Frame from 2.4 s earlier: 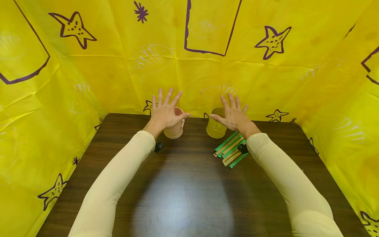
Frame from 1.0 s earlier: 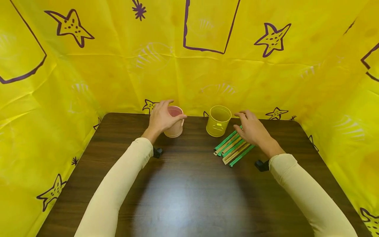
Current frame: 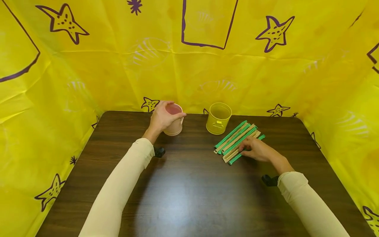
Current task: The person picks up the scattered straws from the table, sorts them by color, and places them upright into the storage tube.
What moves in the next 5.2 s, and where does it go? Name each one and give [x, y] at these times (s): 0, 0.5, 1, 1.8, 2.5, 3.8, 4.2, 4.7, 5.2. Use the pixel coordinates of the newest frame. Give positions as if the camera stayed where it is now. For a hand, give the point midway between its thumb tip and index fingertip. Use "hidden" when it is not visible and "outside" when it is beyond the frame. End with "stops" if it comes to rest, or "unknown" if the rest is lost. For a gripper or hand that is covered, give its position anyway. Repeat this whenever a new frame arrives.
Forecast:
green wrapped straw: [247, 150] [248, 151] [249, 150] [246, 128] [216, 87] [184, 110] stops
right hand: [239, 155] [238, 158] [238, 155] [244, 115] [221, 81] [205, 104] [225, 126] [233, 141] [234, 144]

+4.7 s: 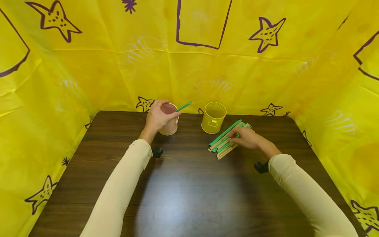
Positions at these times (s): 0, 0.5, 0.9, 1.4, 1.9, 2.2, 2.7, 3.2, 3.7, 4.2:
green wrapped straw: [233, 140] [233, 140] [233, 142] [234, 138] [231, 130] [227, 124] [217, 97] [194, 85] [183, 95] [179, 106]
right hand: [228, 139] [229, 143] [226, 144] [225, 140] [219, 129] [218, 120] [221, 90] [198, 79] [184, 89] [188, 88]

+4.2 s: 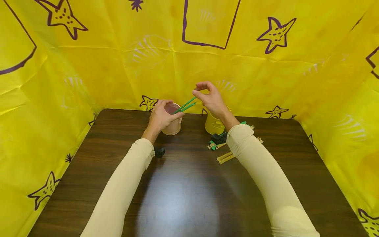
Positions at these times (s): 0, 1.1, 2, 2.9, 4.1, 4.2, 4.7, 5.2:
green wrapped straw: [231, 139] [231, 139] [234, 139] [233, 142] [223, 135] [222, 131] [223, 104] [210, 81]
right hand: [193, 88] [222, 137] [229, 140] [226, 144] [215, 136] [215, 133] [220, 102] [208, 79]

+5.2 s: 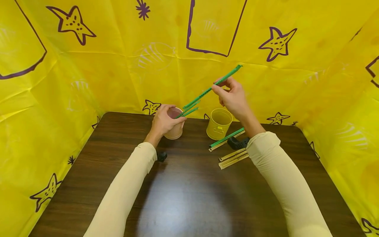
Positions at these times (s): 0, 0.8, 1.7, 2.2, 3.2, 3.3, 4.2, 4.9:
green wrapped straw: [213, 87] [191, 97] [187, 109] stops
green wrapped straw: [229, 137] [229, 137] [229, 137] [229, 137] [229, 138] [229, 140] [233, 146] [232, 140]
right hand: [211, 85] [188, 95] [215, 109] [230, 143] [225, 143] [225, 144] [224, 148] [223, 142]

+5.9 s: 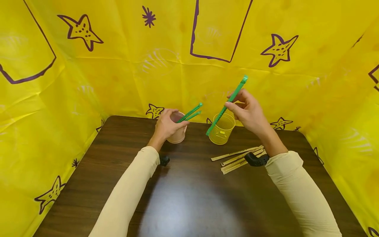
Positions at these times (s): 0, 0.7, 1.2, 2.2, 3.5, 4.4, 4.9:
green wrapped straw: [227, 106] [199, 99] [189, 112] stops
left hand: [181, 116] [181, 116] [181, 116] [183, 115] [228, 117] [231, 120] [231, 120]
right hand: [225, 101] [196, 95] [191, 98] [234, 143] [237, 164] stops

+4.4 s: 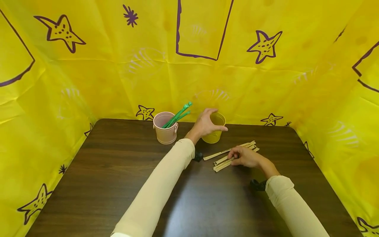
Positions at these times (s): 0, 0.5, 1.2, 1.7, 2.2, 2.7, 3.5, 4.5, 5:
tan paper-wrapped straw: [237, 160] [237, 160] [237, 160] [238, 162] [244, 145] [254, 118] [231, 108] [230, 120] [226, 123]
right hand: [229, 163] [228, 163] [228, 161] [228, 166] [235, 143] [252, 113] [235, 101] [244, 113] [231, 148]

